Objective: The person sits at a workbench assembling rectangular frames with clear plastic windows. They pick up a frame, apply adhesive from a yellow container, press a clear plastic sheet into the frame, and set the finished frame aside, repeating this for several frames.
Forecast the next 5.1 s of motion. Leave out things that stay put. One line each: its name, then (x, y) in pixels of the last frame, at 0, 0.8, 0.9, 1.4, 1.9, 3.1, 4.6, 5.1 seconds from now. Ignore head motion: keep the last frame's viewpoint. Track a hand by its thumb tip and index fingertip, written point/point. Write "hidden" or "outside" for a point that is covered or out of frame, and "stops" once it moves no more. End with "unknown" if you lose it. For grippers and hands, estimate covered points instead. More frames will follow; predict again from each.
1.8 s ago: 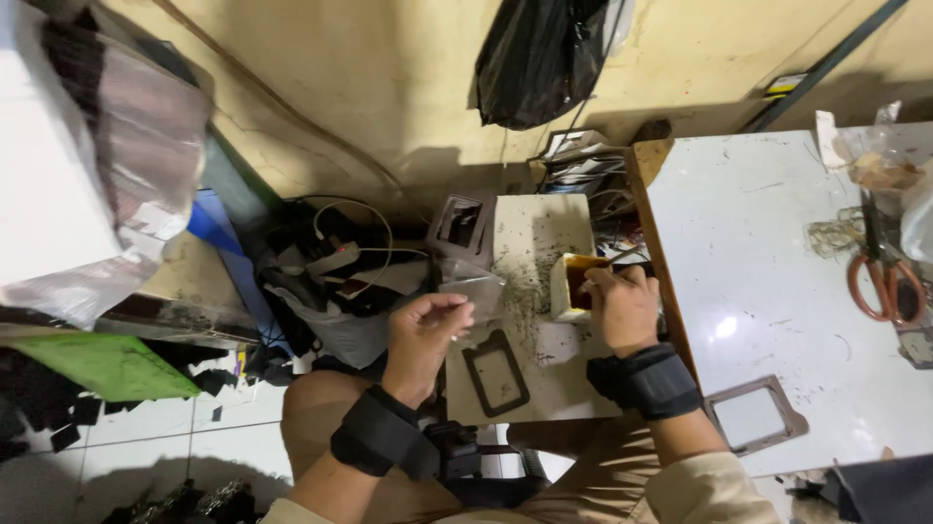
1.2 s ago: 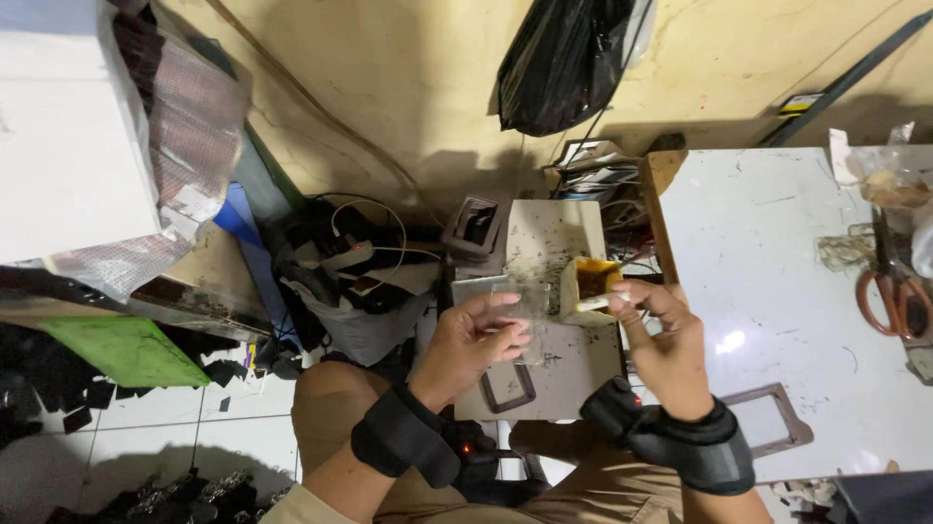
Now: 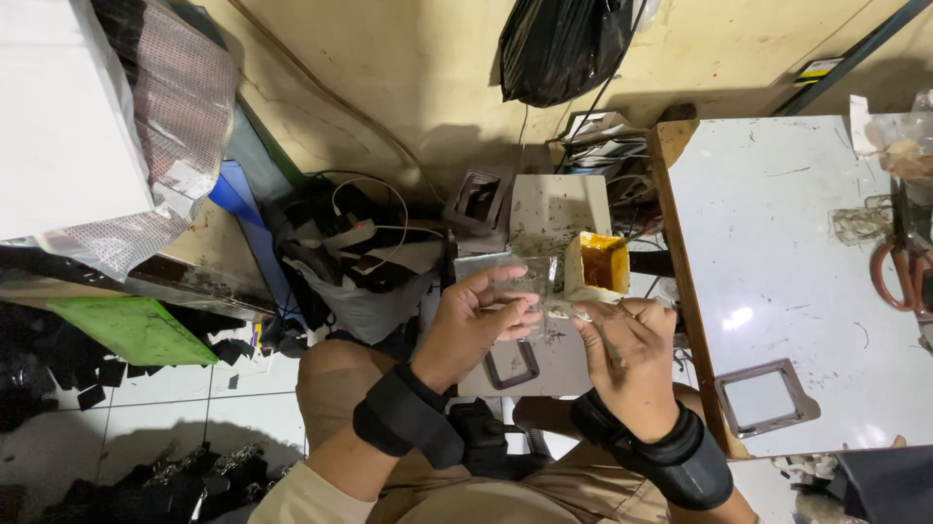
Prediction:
clear plastic sheet: (518, 297) (505, 280) (506, 277) (488, 302) (492, 303) (510, 330) (523, 343) (525, 345)
white glue applicator stick: (566, 310) (585, 327) (614, 313) (604, 322) (605, 307) hidden (605, 322) (605, 322)
left hand: (524, 306)/(526, 273) (512, 292)/(507, 272) (508, 292)/(505, 275) (498, 298)/(491, 276) (497, 315)/(495, 297) (501, 328)/(490, 317) (488, 334)/(493, 331) (506, 352)/(507, 353)
right hand: (580, 323)/(577, 305) (602, 350)/(600, 329) (626, 335)/(625, 326) (601, 323)/(600, 316) (602, 331)/(598, 322) (548, 345)/(571, 313) (560, 356)/(575, 327) (544, 357)/(558, 328)

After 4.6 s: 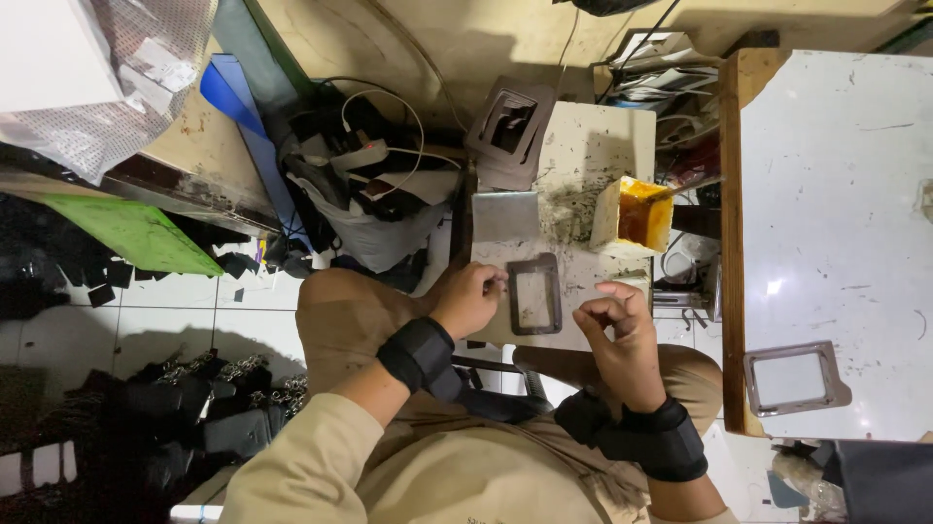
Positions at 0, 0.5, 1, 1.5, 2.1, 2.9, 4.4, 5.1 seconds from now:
left hand: (499, 283)/(505, 280) (517, 304)/(518, 305) (512, 301)/(509, 303) (513, 296)/(510, 296) (511, 295)/(509, 294) (511, 295)/(509, 296) (514, 295)/(509, 296) (509, 298)/(496, 294)
right hand: (577, 315)/(598, 286) (559, 314)/(579, 285) (565, 301)/(582, 279) (560, 300)/(576, 279) (560, 297)/(576, 280) (561, 295)/(576, 278) (560, 298)/(577, 276) (554, 313)/(574, 280)

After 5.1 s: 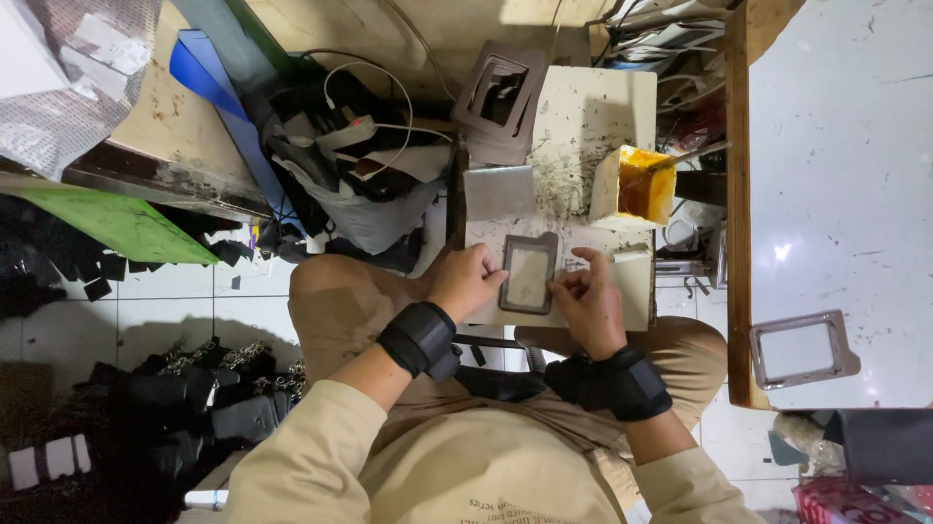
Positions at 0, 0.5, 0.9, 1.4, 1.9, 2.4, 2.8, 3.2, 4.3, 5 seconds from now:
left hand: (506, 276)/(493, 272) (504, 276)/(517, 250) (510, 274)/(523, 254) (518, 262)/(519, 256) (515, 264)/(518, 259) (508, 300)/(523, 250) (506, 299)/(521, 246) (504, 298)/(520, 248) (508, 280)/(516, 252) (503, 307)/(511, 240)
right hand: (553, 289)/(573, 254) (548, 272)/(579, 240) (554, 265)/(577, 237) (551, 279)/(536, 256) (556, 274)/(555, 261) (548, 316)/(561, 255) (510, 309)/(551, 232) (524, 310)/(567, 236) (550, 299)/(556, 255) (517, 318)/(561, 247)

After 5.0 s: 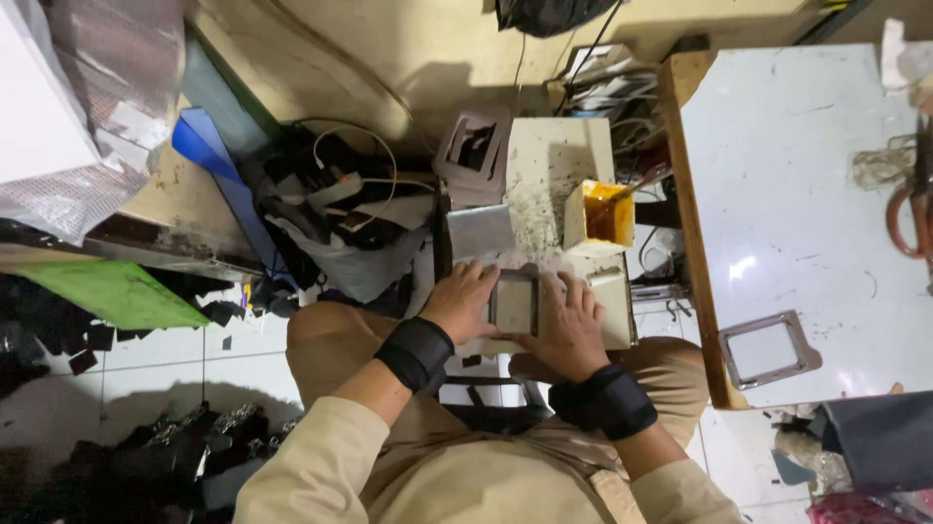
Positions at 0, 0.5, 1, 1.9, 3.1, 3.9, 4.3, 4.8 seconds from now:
clear plastic sheet: (513, 306) (532, 312) (734, 308) (730, 301) (752, 307) (761, 309) (754, 301) (750, 299)
brown rectangular frame: (513, 304) (532, 312) (734, 308) (730, 301) (752, 307) (761, 309) (754, 301) (752, 300)
left hand: (494, 332)/(497, 269) (511, 310)/(522, 280) (538, 311)/(539, 267) (522, 314)/(519, 280) (516, 315)/(515, 280) (517, 314)/(514, 280) (509, 301)/(505, 272) (516, 304)/(511, 273)
right hand: (509, 342)/(544, 272) (541, 312)/(562, 263) (746, 322)/(749, 308) (743, 328)/(767, 280) (713, 359)/(799, 293) (717, 368)/(762, 308) (756, 335)/(784, 286) (768, 333)/(760, 294)

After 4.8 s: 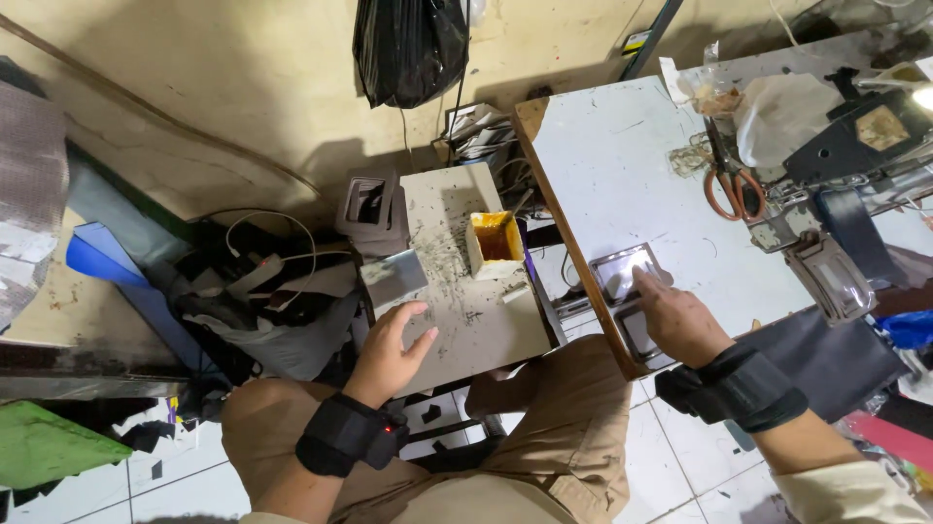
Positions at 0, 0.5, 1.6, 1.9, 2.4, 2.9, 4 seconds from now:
white glue applicator stick: (515, 294) (515, 294) (504, 267) (506, 237) (502, 237) (506, 239) (425, 309)
brown rectangular frame: (367, 202) (367, 202) (349, 201) (431, 329) (434, 327) (439, 329) (444, 328)
left hand: (435, 332)/(424, 306) (400, 299)/(405, 277) (383, 238)/(386, 229) (418, 299)/(418, 287) (407, 341)/(398, 318) (412, 339)/(405, 320) (418, 331)/(415, 315)
right hand: (648, 299)/(632, 269) (537, 323)/(523, 290) (514, 263)/(513, 265) (519, 239)/(516, 232) (506, 239)/(506, 231) (511, 238)/(510, 225) (432, 311)/(431, 302)

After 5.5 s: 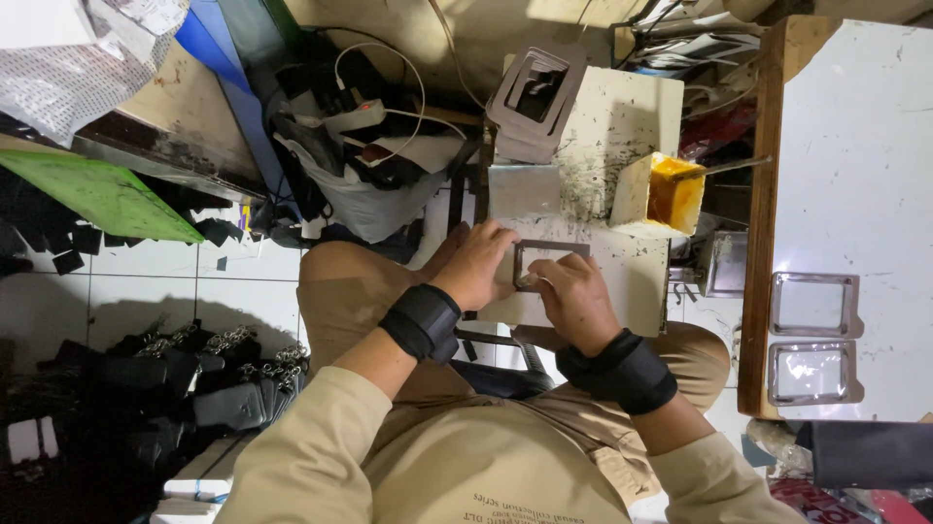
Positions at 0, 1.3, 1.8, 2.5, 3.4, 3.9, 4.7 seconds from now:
white glue applicator stick: (534, 278) (672, 207) (567, 250) (538, 249) (539, 291) (549, 306) (663, 200)
brown rectangular frame: (550, 268) (543, 287) stops
left hand: (515, 287)/(517, 244) (513, 292)/(508, 254) (519, 264)/(512, 240) (519, 274)/(515, 248) (512, 271)/(512, 250) (515, 267)/(517, 250) (555, 248)/(578, 248)
right hand: (539, 280)/(532, 272) (682, 204)/(686, 193) (560, 254)/(561, 241) (541, 252)/(545, 241) (543, 291)/(542, 284) (559, 304)/(551, 302) (668, 206)/(677, 190)

